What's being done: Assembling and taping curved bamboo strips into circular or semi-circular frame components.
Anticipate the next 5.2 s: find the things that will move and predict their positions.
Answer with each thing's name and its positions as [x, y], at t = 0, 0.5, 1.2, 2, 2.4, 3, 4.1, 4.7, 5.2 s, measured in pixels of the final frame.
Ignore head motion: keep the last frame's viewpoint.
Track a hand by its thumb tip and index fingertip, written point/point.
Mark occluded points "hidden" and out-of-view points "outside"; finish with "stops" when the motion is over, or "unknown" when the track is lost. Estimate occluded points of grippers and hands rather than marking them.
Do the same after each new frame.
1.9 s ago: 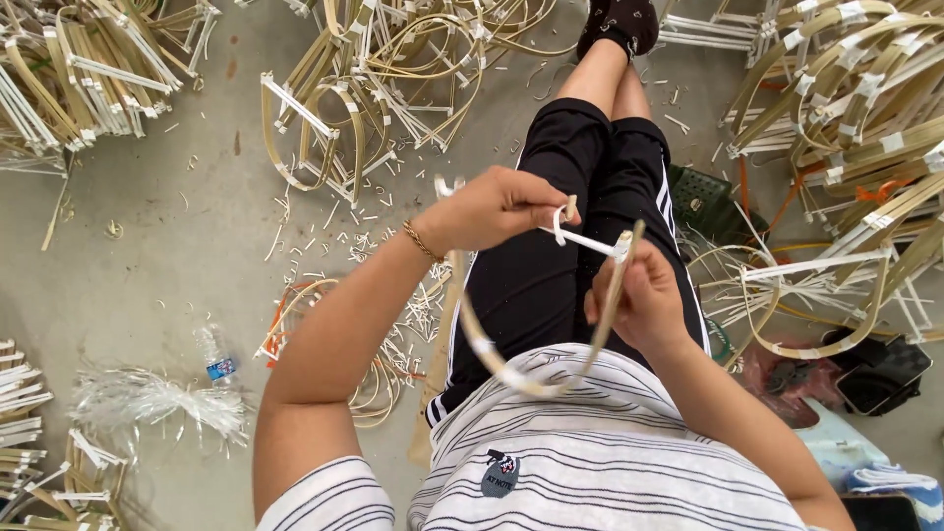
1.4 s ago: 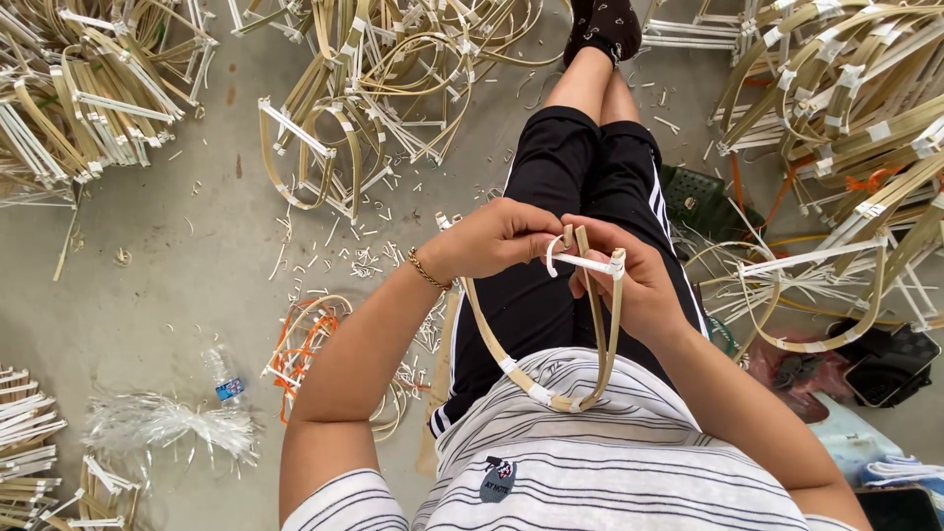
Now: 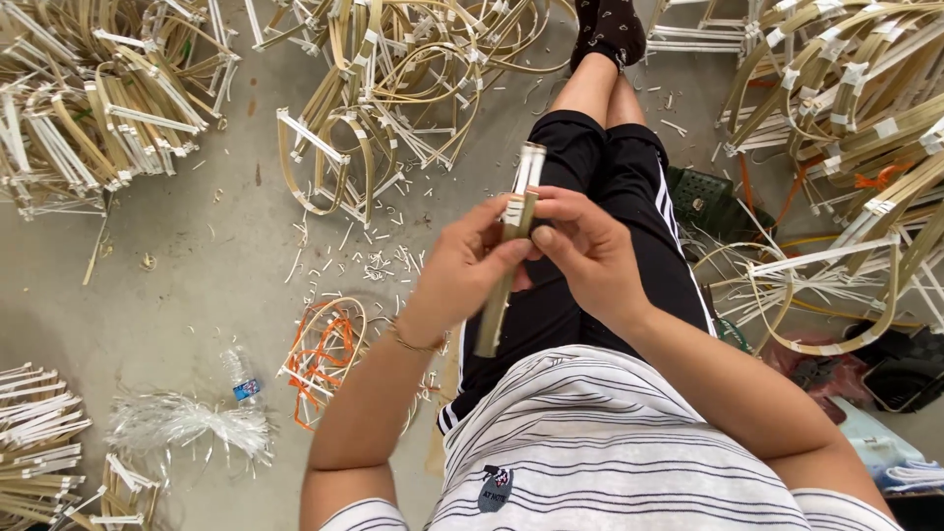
curved bamboo frame with white crossbars: [509, 251] [453, 289] [507, 287] [518, 296] [516, 289] [509, 284] [519, 284] [522, 286] [528, 289]
left hand: [521, 244]/[528, 201] [485, 222]/[512, 213] [575, 242]/[590, 214] [600, 281]/[613, 270] [602, 272]/[604, 265] [581, 265]/[593, 258] [599, 262]/[609, 257] [598, 268]/[604, 264] [602, 269]/[609, 259]
right hand: [548, 238]/[541, 213] [520, 258]/[517, 231] [585, 288]/[581, 270] [600, 295]/[597, 286] [627, 263]/[612, 256] [610, 267]/[604, 264] [613, 294]/[612, 280] [633, 243]/[636, 242] [615, 250]/[616, 238]

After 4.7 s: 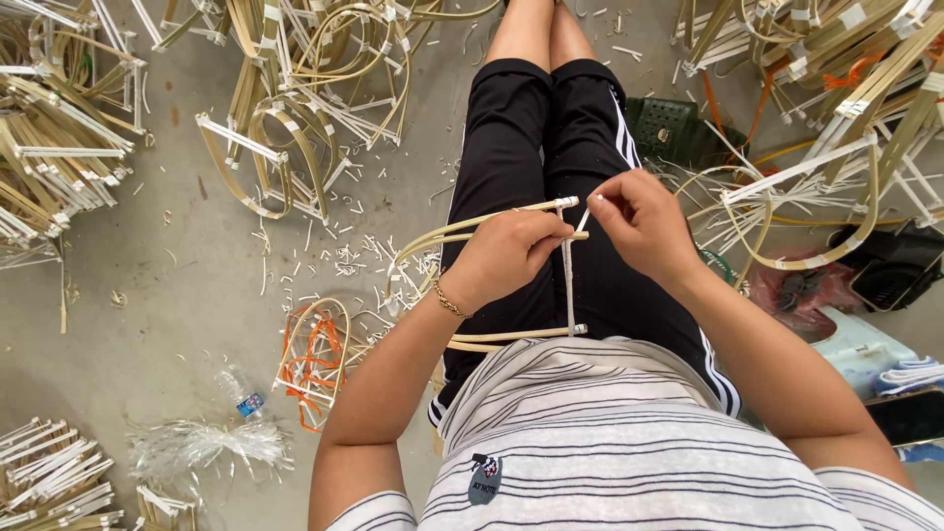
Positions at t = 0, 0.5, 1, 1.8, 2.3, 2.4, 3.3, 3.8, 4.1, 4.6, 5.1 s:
curved bamboo frame with white crossbars: [487, 271] [493, 274] [516, 269] [540, 241] [528, 248] [516, 259] [467, 282] stops
thin white binding strip: hidden hidden hidden hidden [720, 156] [737, 132] [586, 243] [572, 240] [563, 247] stops
left hand: [562, 238]/[568, 232] [566, 238]/[571, 226] [550, 226]/[565, 215] [543, 212]/[555, 199] [540, 213]/[554, 200] [538, 220]/[555, 207] [530, 238]/[544, 229] [537, 250]/[549, 240] stops
right hand: [596, 201]/[599, 199] [577, 215]/[574, 203] [570, 238]/[567, 217] [692, 197]/[708, 185] [706, 196]/[713, 185] [713, 186]/[723, 162] [599, 248]/[592, 238] [581, 239]/[576, 228] [578, 254]/[568, 239] [573, 257]/[564, 242] [574, 252]/[558, 237]

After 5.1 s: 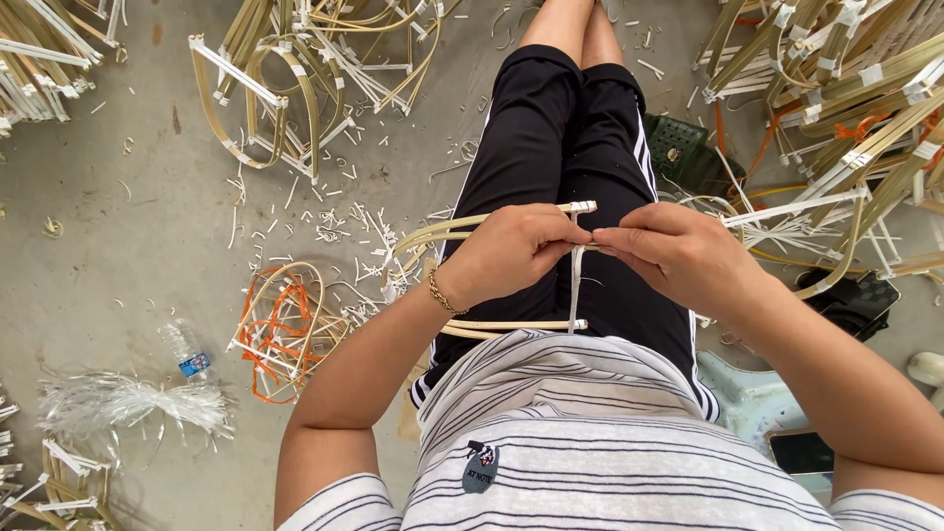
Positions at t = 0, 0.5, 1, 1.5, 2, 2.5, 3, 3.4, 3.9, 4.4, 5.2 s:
thin white binding strip: [596, 246] [596, 243] [654, 254] [669, 266] [684, 283] [700, 273] [693, 283] [701, 276] [709, 295] [719, 295] [692, 291]
left hand: [573, 248]/[585, 239] [572, 246]/[583, 239] [576, 257]/[585, 245] [575, 259]/[592, 246] [575, 267]/[592, 256] [583, 271]/[600, 256] [579, 271]/[597, 261] [580, 267]/[597, 259] [581, 271]/[604, 260] [587, 273]/[605, 265] [585, 260]/[603, 250]
right hand: [611, 253]/[599, 234] [614, 254]/[598, 236] [642, 205]/[635, 192] [589, 238]/[570, 250] [594, 230]/[575, 263] [585, 230]/[586, 255] [585, 255]/[570, 257] [591, 248]/[579, 260] [597, 255]/[588, 263] [606, 265]/[599, 267] [610, 235]/[603, 250]

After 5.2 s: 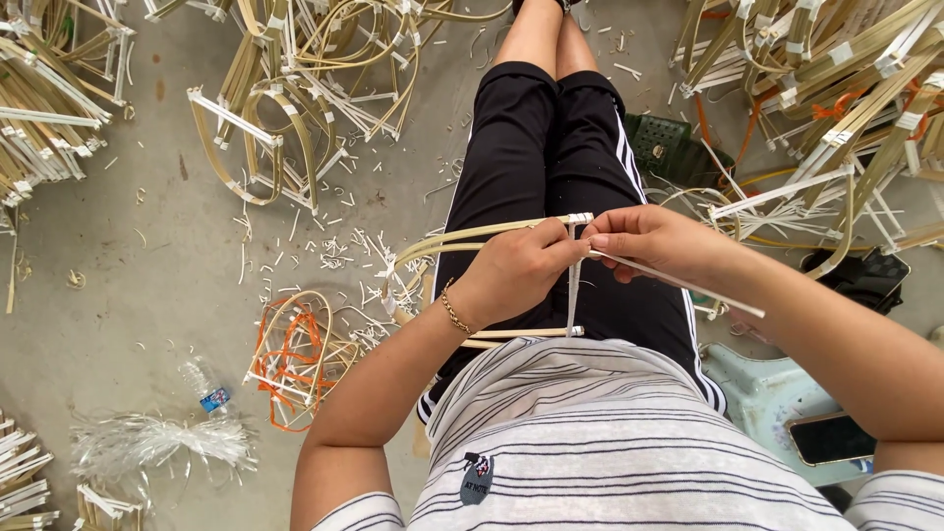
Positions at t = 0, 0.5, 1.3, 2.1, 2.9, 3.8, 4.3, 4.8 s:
thin white binding strip: [676, 280] [591, 248] [582, 271] [586, 292] [587, 267] [592, 211] [592, 219] [573, 198]
left hand: [569, 261]/[585, 249] [569, 259]/[571, 251] [575, 270]/[572, 275] [576, 269]/[573, 275] [576, 271]/[581, 264] [588, 289]/[585, 292] [581, 290]/[577, 293] [571, 277]/[565, 275]
right hand: [592, 233]/[588, 249] [594, 236]/[596, 234] [594, 262]/[595, 256] [594, 309]/[593, 306] [601, 260]/[584, 246] [605, 303]/[604, 296] [593, 288]/[603, 292] [581, 252]/[570, 237]

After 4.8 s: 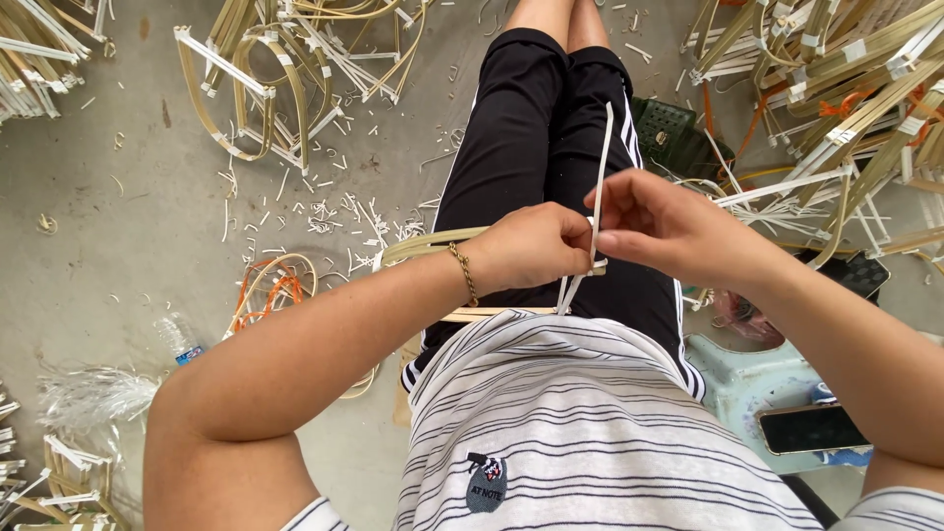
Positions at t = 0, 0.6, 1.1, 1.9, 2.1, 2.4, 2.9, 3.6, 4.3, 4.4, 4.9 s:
thin white binding strip: [600, 184] [596, 299] [597, 305] [588, 291] [585, 281] [577, 211] [595, 226] [593, 217] [586, 244] stops
left hand: [589, 268]/[581, 265] [579, 258]/[591, 241] [580, 260]/[584, 249] [585, 262]/[584, 240] [581, 241]/[572, 226] [571, 237]/[559, 237] [570, 239]/[564, 217] [578, 247]/[574, 237] [569, 265]/[568, 254] [579, 265]/[569, 254] [580, 260]/[568, 249]
right hand: [604, 243]/[593, 226] [606, 320]/[589, 299] [605, 327]/[587, 306] [596, 311]/[587, 288] [601, 302]/[584, 273] [593, 231]/[576, 236] [614, 243]/[603, 228] [599, 235]/[596, 232] [578, 270]/[583, 244] [574, 269]/[583, 242] [588, 240]/[576, 235]

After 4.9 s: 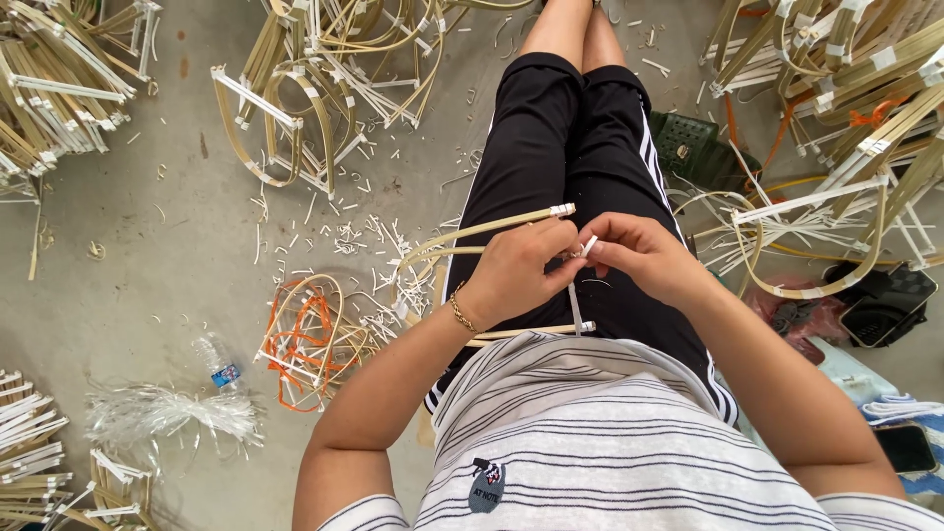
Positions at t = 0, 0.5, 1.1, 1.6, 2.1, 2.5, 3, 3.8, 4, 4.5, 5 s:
curved bamboo frame with white crossbars: [494, 273] [497, 271] [484, 268] [488, 280] [488, 287] [485, 290] [489, 286] stops
thin white binding strip: [590, 246] [593, 246] [566, 269] [615, 263] [606, 313] [580, 298] [592, 278] [586, 243] [583, 254] [612, 259] [618, 236]
left hand: [581, 260]/[568, 250] [579, 261]/[574, 252] [563, 246]/[578, 236] [572, 258]/[587, 245] [582, 281]/[576, 247] [581, 281]/[574, 261] [581, 282]/[575, 260] [574, 274]/[584, 264] [575, 271]/[586, 260] [585, 279]/[586, 270] [585, 261]/[580, 243]
right hand: [591, 243]/[579, 238] [600, 236]/[595, 227] [595, 313]/[586, 309] [614, 267]/[614, 258] [601, 283]/[594, 253] [597, 277]/[598, 253] [603, 262]/[584, 251] [614, 259]/[610, 262] [594, 262]/[587, 280] [585, 230]/[595, 216] [596, 231]/[606, 224]

